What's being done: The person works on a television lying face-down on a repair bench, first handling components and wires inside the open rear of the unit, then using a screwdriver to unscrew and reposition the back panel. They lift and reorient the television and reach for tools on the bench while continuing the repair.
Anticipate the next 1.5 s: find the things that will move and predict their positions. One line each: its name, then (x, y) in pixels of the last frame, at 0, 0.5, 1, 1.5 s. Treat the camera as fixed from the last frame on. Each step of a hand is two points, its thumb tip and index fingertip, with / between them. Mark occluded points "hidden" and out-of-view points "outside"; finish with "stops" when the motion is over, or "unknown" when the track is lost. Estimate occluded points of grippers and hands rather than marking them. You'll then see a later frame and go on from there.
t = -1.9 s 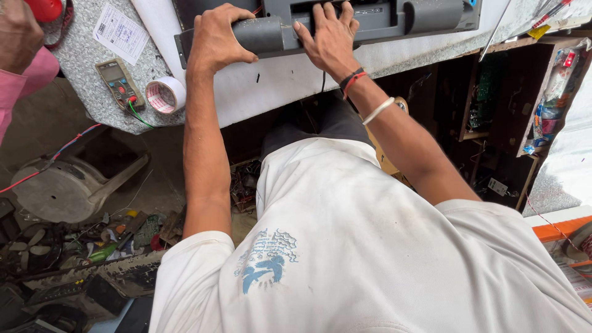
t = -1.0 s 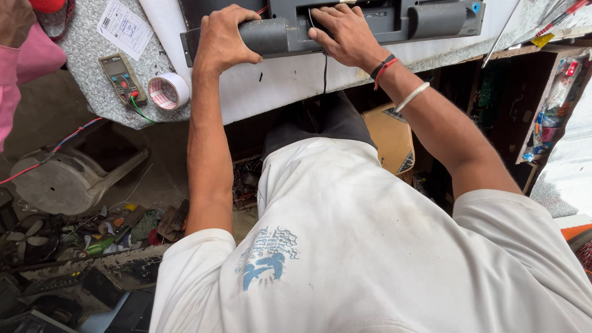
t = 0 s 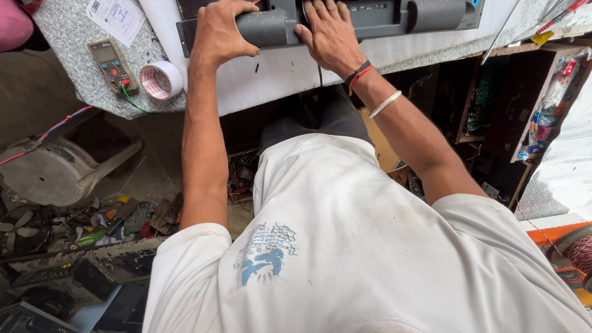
left hand: (257, 51)/(255, 11) (255, 50)/(253, 10) (248, 47)/(240, 7) (249, 51)/(242, 11)
right hand: (301, 25)/outside (297, 37)/outside unknown

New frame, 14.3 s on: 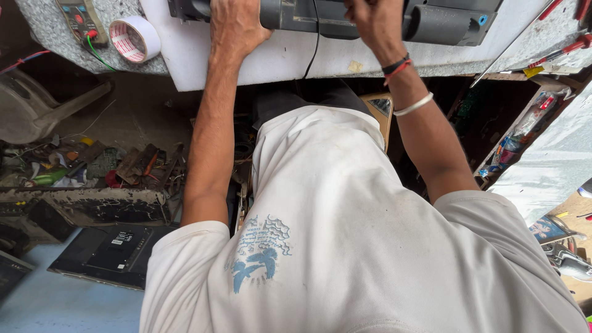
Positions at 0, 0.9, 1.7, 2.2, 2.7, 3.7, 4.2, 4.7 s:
dark grey flat-screen television: (328, 14) (330, 18) (328, 16) (330, 17) (327, 20) (330, 15) (331, 12) outside
long metal-shaft screwdriver: hidden (359, 7) (350, 5) (360, 7) (385, 16) outside hidden hidden
right hand: outside outside/(350, 9) outside/(335, 2) outside (380, 8)/(376, 9) outside unknown

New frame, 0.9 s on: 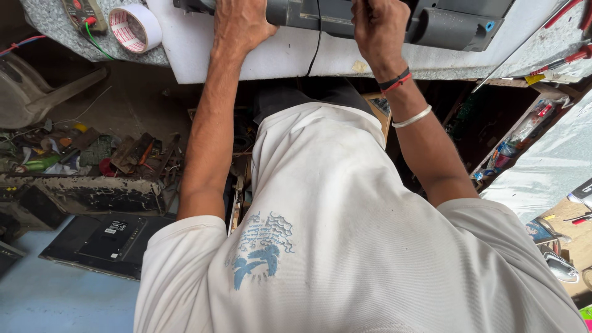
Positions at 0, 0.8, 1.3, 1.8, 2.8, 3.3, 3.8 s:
dark grey flat-screen television: (335, 14) (333, 12) (335, 13) (332, 16) (335, 11) (337, 8) outside
long metal-shaft screwdriver: (366, 6) (357, 3) (367, 6) (392, 17) (447, 1) hidden hidden
left hand: (269, 20)/(263, 7) (271, 19)/(266, 1) (275, 20)/outside (264, 24)/outside unknown
right hand: outside/(357, 8) outside outside (387, 9)/(384, 9) outside unknown

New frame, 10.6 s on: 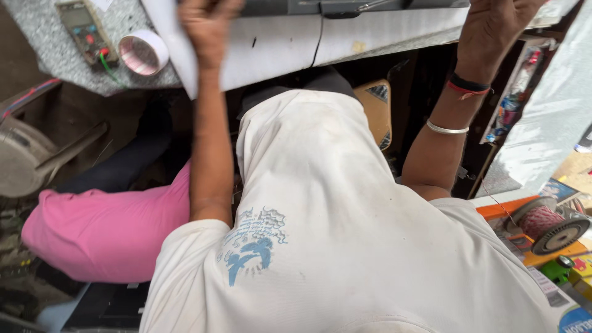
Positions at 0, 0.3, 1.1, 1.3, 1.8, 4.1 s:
long metal-shaft screwdriver: hidden (330, 7) (338, 11) (339, 10) (354, 11) hidden
left hand: outside/(232, 2) (308, 19)/(304, 13) (308, 18)/(303, 12) (310, 18)/(304, 12) (313, 25)/outside unknown

